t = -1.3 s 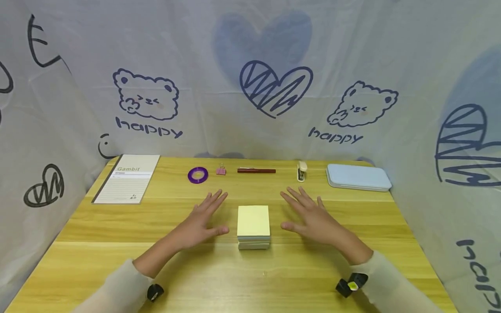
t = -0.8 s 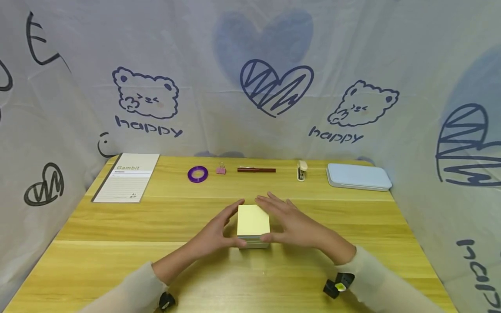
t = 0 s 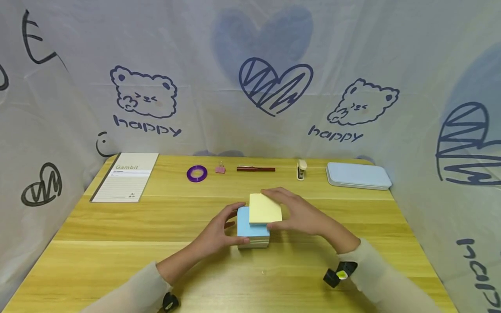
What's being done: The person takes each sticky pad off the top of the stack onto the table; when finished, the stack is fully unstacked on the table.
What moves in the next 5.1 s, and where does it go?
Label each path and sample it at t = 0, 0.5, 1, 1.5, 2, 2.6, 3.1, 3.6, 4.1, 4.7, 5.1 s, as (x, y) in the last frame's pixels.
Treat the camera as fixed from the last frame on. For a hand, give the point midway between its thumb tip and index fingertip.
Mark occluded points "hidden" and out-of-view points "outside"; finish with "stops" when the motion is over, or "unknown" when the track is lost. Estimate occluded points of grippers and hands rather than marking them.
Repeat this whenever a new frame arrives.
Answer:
yellow sticky pad: (265, 209) (274, 187) stops
blue sticky pad: (250, 225) (250, 225) (250, 225) (250, 225) (250, 225) (254, 221) (280, 201) (299, 192) stops
right hand: (261, 205) (271, 185) (270, 189) (265, 186) (249, 217) (250, 218) (273, 199) (292, 190) (295, 192) (277, 198) (254, 219)

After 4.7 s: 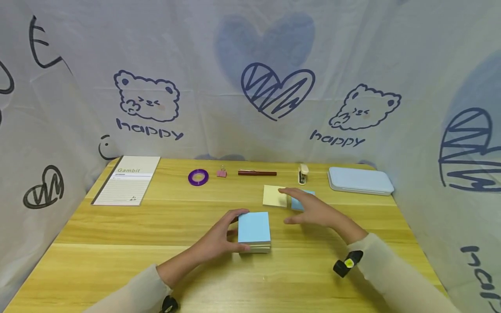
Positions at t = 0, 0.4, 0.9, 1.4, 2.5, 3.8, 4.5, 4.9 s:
blue sticky pad: (254, 227) (254, 227) (255, 227) (287, 215) (333, 204) stops
pink sticky pad: hidden hidden hidden (254, 229) (254, 229) (254, 229) (255, 230) (265, 226)
right hand: (278, 202) (255, 224) (254, 224) (285, 211) (327, 203) (267, 218) (256, 226) (265, 221)

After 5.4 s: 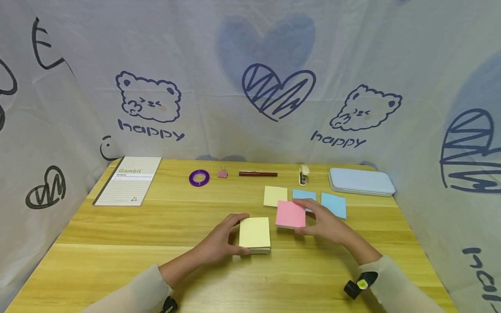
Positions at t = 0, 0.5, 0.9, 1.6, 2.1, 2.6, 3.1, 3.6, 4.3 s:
pink sticky pad: (290, 215) (285, 227) (284, 228) stops
yellow sticky pad: (254, 232) (254, 232) (254, 232) (254, 232) (254, 233) (270, 230) (308, 227) (321, 234) (321, 235)
right hand: (289, 212) (283, 221) (283, 223) (261, 223) (257, 229) (271, 224) (306, 223) (317, 228) (316, 227)

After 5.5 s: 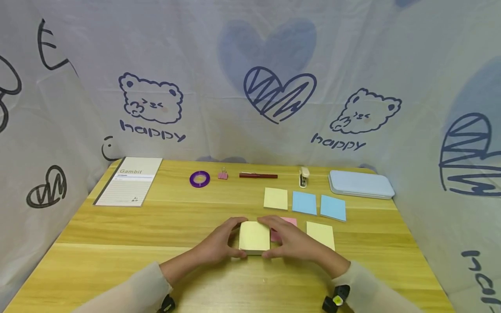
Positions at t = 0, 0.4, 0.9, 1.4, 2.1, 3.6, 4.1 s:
yellow sticky pad: (254, 237) (255, 236) (269, 234) (324, 235) (358, 243) stops
right hand: (257, 232) (255, 232) (268, 229) (319, 229) (351, 238) (263, 229) (255, 233)

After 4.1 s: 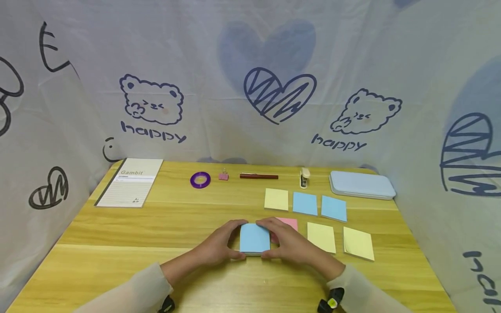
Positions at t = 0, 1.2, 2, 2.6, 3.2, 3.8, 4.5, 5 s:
blue sticky pad: (255, 238) (289, 269) (288, 274) stops
blue sticky pad: hidden (255, 240) (255, 240) (254, 239) (260, 239) (307, 264) (329, 277) (324, 281)
right hand: (256, 234) (287, 262) (273, 240) (255, 235) (260, 235) (302, 257) (321, 271) (315, 260)

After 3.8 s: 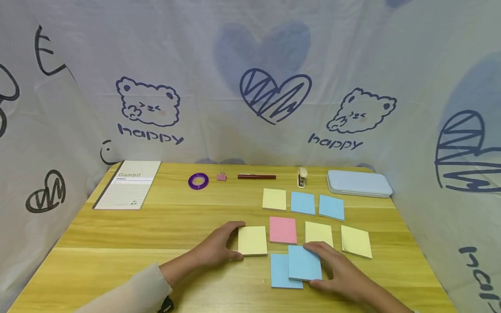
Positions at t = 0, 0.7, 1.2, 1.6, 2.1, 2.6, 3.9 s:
blue sticky pad: (305, 263) (326, 275) (321, 279) stops
yellow sticky pad: (253, 241) (253, 241) (253, 241) (253, 241) (253, 241) (252, 240) (347, 268)
right hand: (300, 256) (319, 269) (313, 259) (280, 238) (255, 236) (254, 236) (341, 261)

